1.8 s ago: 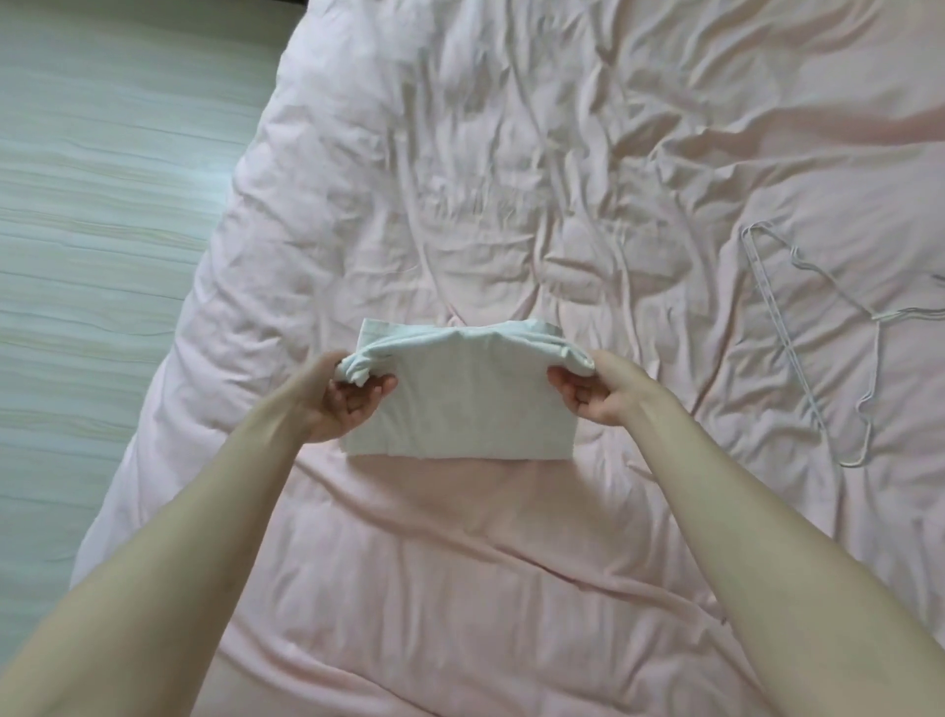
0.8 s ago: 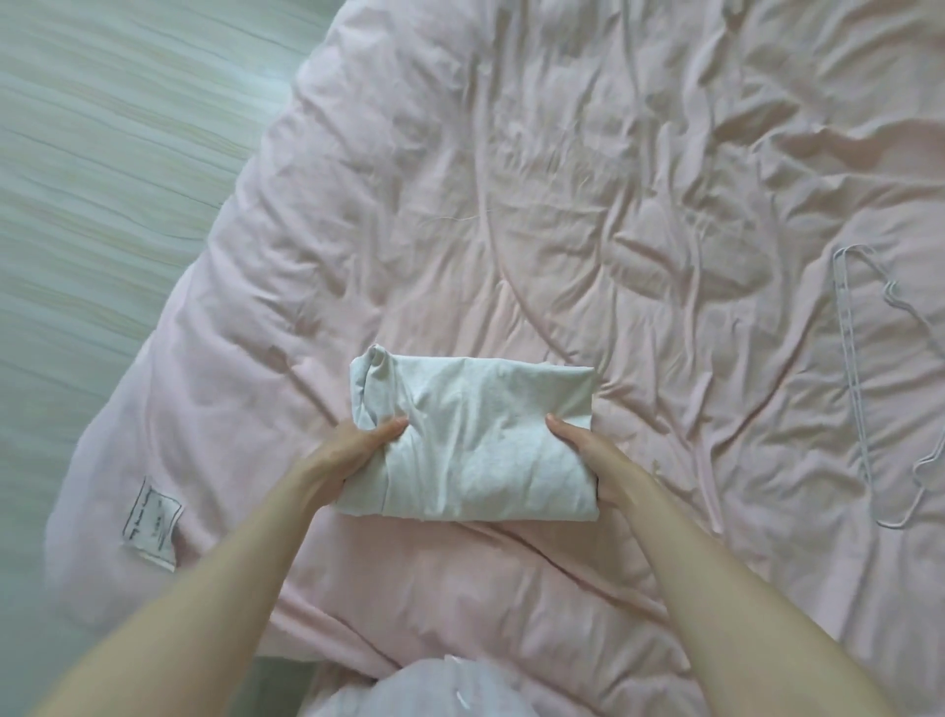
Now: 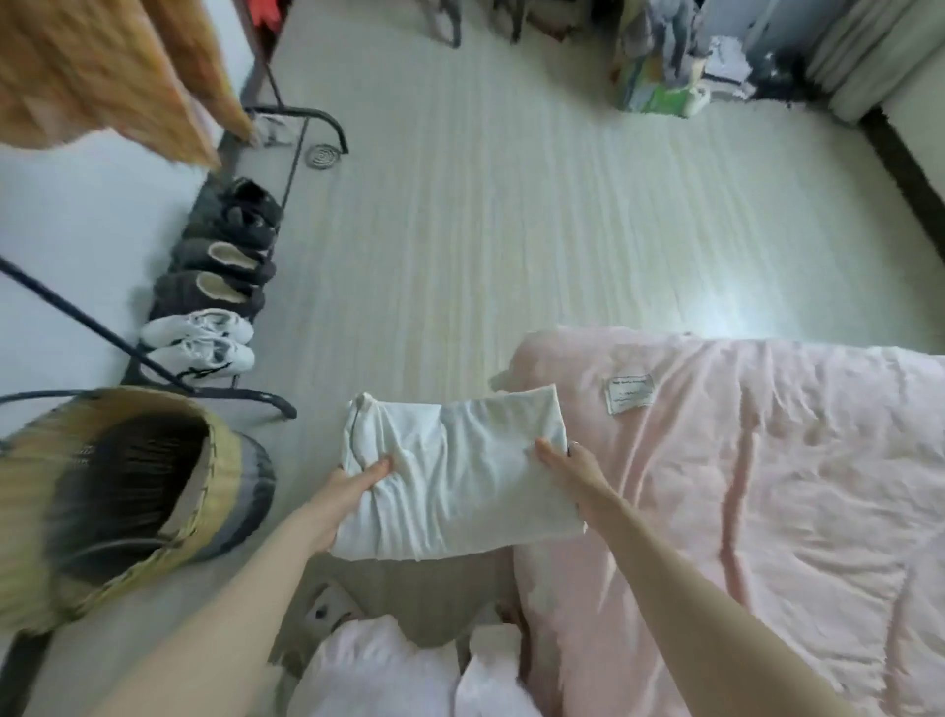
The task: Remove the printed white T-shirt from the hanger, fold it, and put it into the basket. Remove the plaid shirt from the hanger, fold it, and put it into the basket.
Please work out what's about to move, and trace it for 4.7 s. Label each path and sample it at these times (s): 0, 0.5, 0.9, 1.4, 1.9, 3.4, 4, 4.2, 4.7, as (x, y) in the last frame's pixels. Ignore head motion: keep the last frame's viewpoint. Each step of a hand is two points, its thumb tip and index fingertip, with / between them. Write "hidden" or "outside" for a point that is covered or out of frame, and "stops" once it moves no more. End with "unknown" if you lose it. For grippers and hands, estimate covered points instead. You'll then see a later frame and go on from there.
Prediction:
white T-shirt: (458, 478) (86, 479) (32, 475) (194, 492) (206, 498) hidden hidden hidden hidden
orange-yellow plaid shirt: (96, 67) (96, 67) (96, 67) (96, 67) (96, 67) (96, 67) (96, 67) outside outside
left hand: (401, 451)/(389, 456) outside/(13, 520) outside (164, 512)/(165, 525) (179, 534)/(182, 546) outside unknown
right hand: (536, 443)/(533, 455) (144, 391)/(164, 401) (61, 411)/(92, 405) (211, 453)/(219, 447) (229, 455)/(230, 445) outside outside outside unknown

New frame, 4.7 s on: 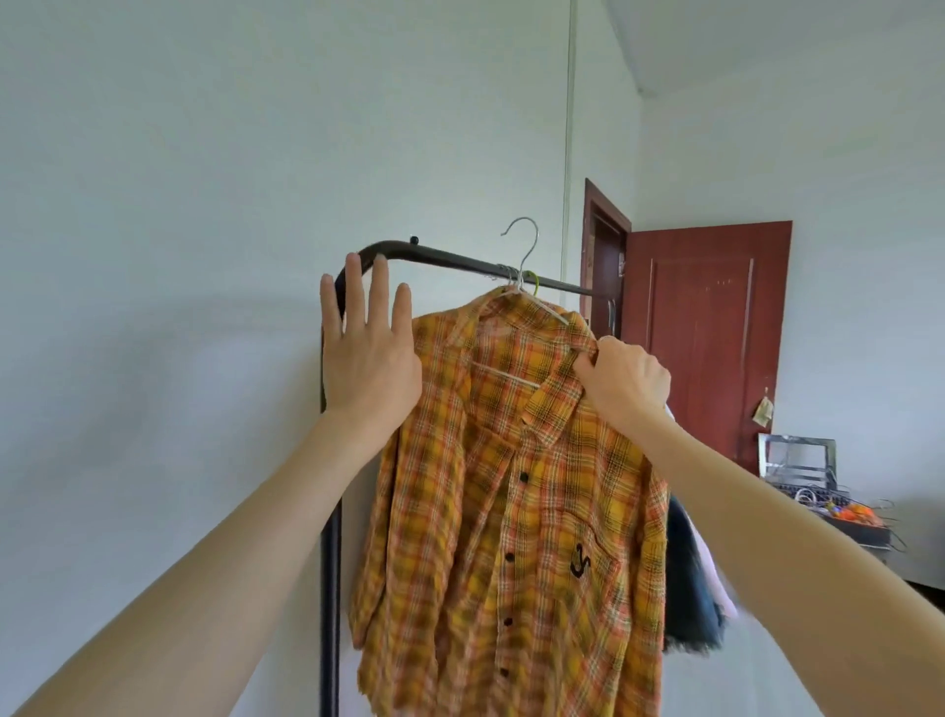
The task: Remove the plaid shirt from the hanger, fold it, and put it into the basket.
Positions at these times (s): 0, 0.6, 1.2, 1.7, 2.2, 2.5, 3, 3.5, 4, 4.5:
orange-yellow plaid shirt: (502, 517) outside hidden hidden hidden hidden hidden hidden hidden hidden
white wire hanger: (512, 328) (782, 591) hidden hidden hidden hidden hidden hidden hidden hidden
left hand: (402, 339)/(397, 280) (642, 620)/(615, 571) unknown
right hand: (592, 344)/(602, 365) (915, 588)/outside unknown

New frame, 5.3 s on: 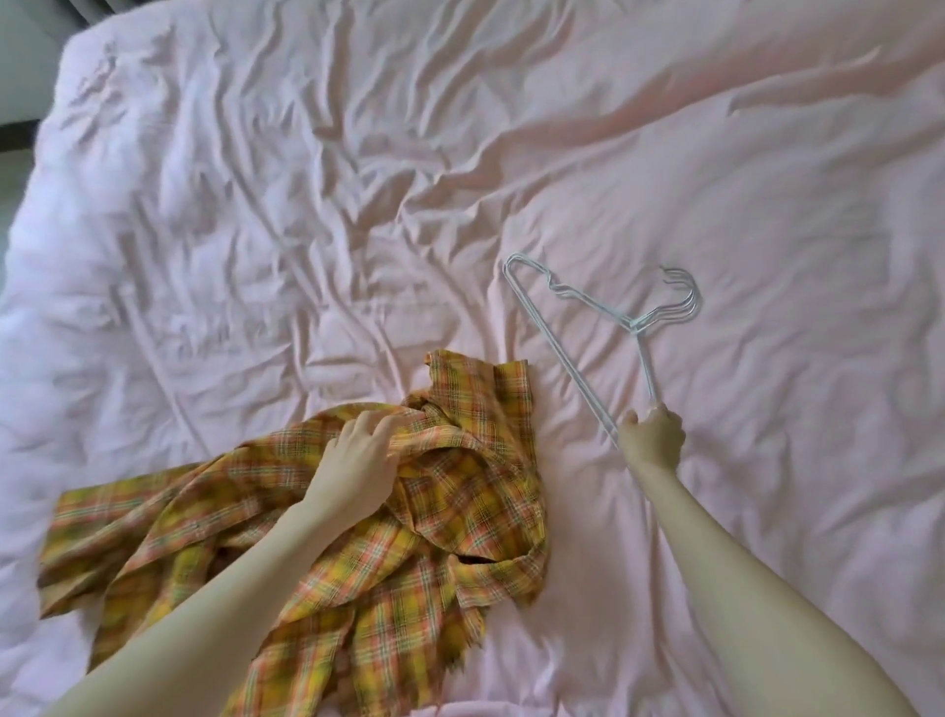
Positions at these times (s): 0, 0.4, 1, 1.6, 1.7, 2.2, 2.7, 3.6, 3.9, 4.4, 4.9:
orange-yellow plaid shirt: (347, 547) (345, 552) (269, 631) hidden hidden hidden hidden hidden hidden hidden hidden
left hand: (395, 447)/(405, 404) (412, 463)/(417, 436) (292, 426)/(270, 428) unknown
right hand: (635, 413)/(649, 408) (502, 490)/(514, 461) (473, 430)/(463, 393) unknown

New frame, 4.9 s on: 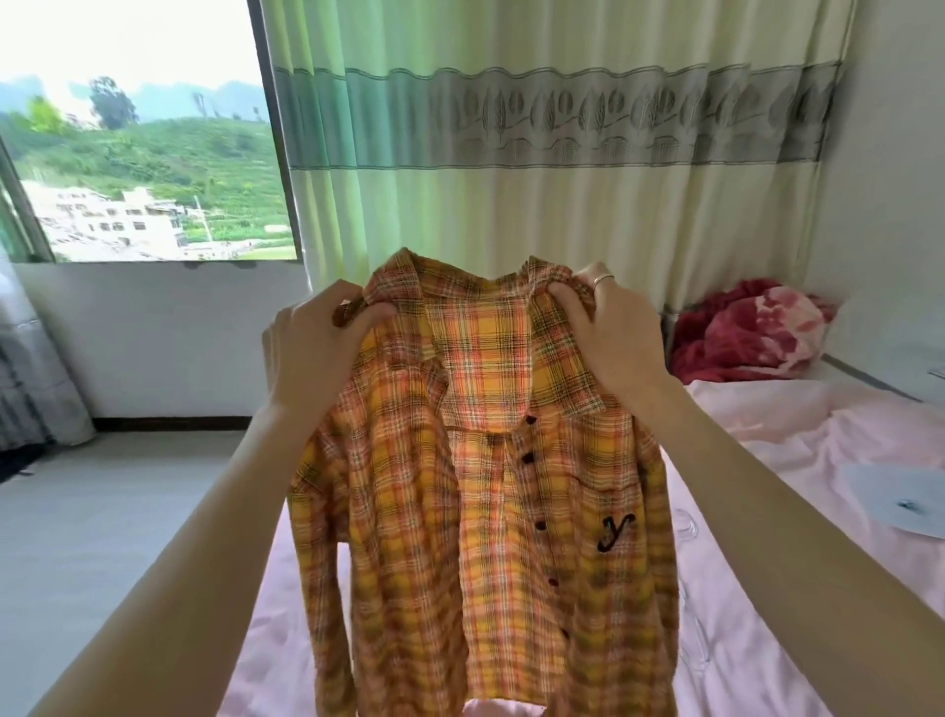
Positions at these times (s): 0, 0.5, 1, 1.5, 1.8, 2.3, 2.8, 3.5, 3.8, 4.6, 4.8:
orange-yellow plaid shirt: (487, 510) (469, 507) (483, 535) (485, 585) (481, 615) (487, 637) (475, 639) (480, 644) stops
left hand: (393, 295)/(373, 304) (390, 267)/(363, 270) (432, 409)/(415, 413) (439, 461)/(431, 459) (416, 548)/(392, 554) (368, 605)/(375, 610) (311, 576)/(314, 579) (307, 592)/(294, 598) (359, 650)/(355, 649) outside outside
right hand: (553, 277)/(571, 277) (541, 253)/(569, 254) (501, 405)/(513, 417) (507, 462)/(512, 467) (478, 526)/(480, 532) (451, 583)/(450, 605) (440, 598)/(449, 628) (470, 614)/(478, 633) (437, 663)/(459, 689) outside (460, 702)/(471, 706)

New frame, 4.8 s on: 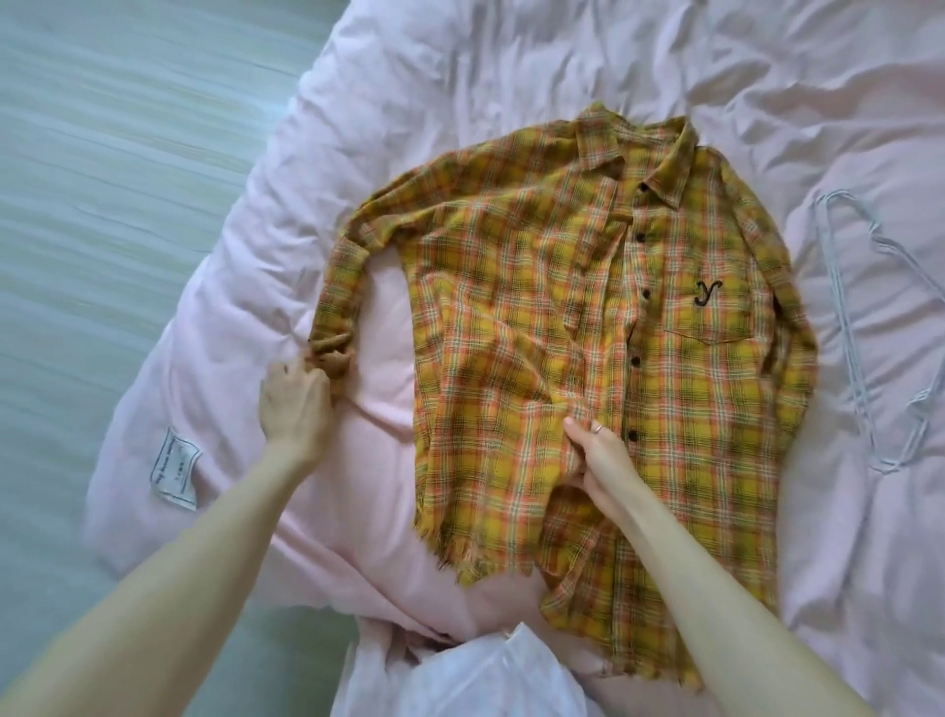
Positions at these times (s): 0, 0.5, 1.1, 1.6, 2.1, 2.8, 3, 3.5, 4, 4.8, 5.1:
orange-yellow plaid shirt: (598, 362) (591, 369) (564, 378) (555, 374) (564, 366) (573, 350) (577, 321) (565, 292) (570, 308) (543, 356) (543, 356)
left hand: (308, 388)/(307, 386) (442, 457)/(437, 466) (286, 448)/(302, 448) (319, 451)/(324, 452) (311, 465)/(306, 445) (439, 191)/(427, 182) (442, 144)/(432, 151) (437, 117)/(422, 129) (435, 146)/(409, 128) (563, 435)/(564, 407) (595, 565)/(581, 505)
right hand: (559, 420)/(566, 416) (539, 461)/(526, 461) (529, 492)/(560, 489) (535, 489)/(522, 503) (559, 523)/(549, 529) (611, 216)/(614, 219) (613, 162)/(633, 161) (575, 95)/(568, 118) (594, 147)/(596, 140) (664, 425)/(678, 430) (720, 499)/(762, 517)

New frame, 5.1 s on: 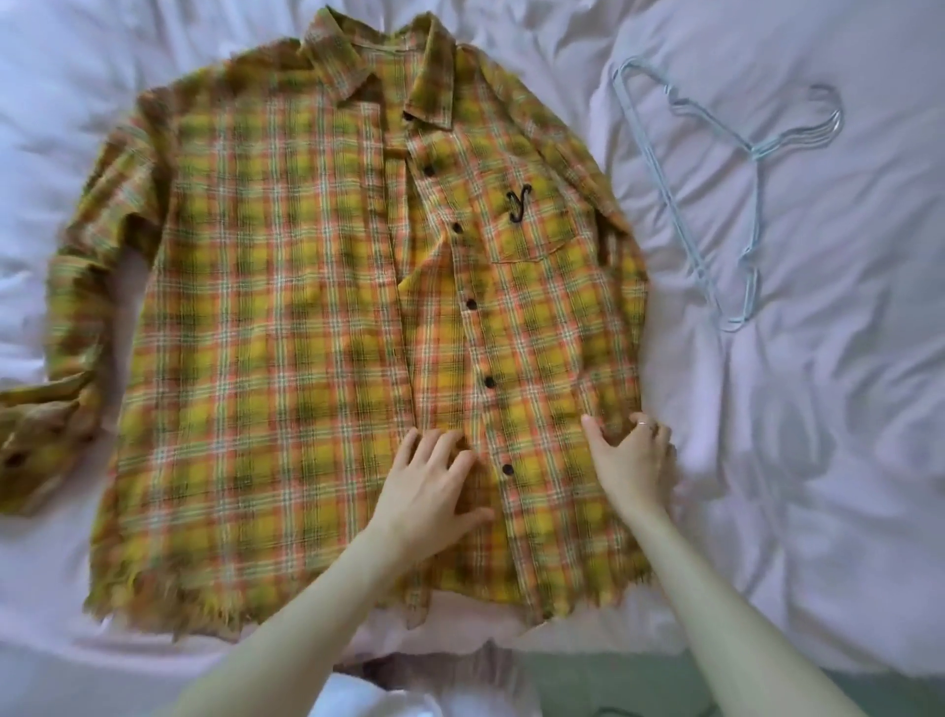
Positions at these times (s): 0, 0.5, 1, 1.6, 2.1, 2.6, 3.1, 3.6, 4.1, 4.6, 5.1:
orange-yellow plaid shirt: (387, 325) (391, 324) (391, 320) (402, 316) (401, 318) (408, 328) (411, 336) (405, 336) (392, 337) (395, 327) (396, 326)
left hand: (484, 530)/(459, 472) (472, 545)/(481, 542) (487, 567)/(496, 544) (552, 549)/(572, 532) (449, 580)/(464, 570) (481, 565)/(483, 534) (461, 569)/(457, 564) (447, 502)/(484, 515) (448, 480)/(463, 486) (450, 476)/(461, 474) (446, 475)/(457, 473)
right hand: (589, 415)/(636, 417) (657, 454)/(665, 457) (666, 456)/(665, 470) (644, 471)/(632, 470) (623, 491)/(623, 485) (605, 492)/(656, 433) (623, 500)/(623, 489) (517, 524)/(499, 529) (639, 473)/(617, 482) (652, 485)/(642, 485) (629, 525)/(646, 475)

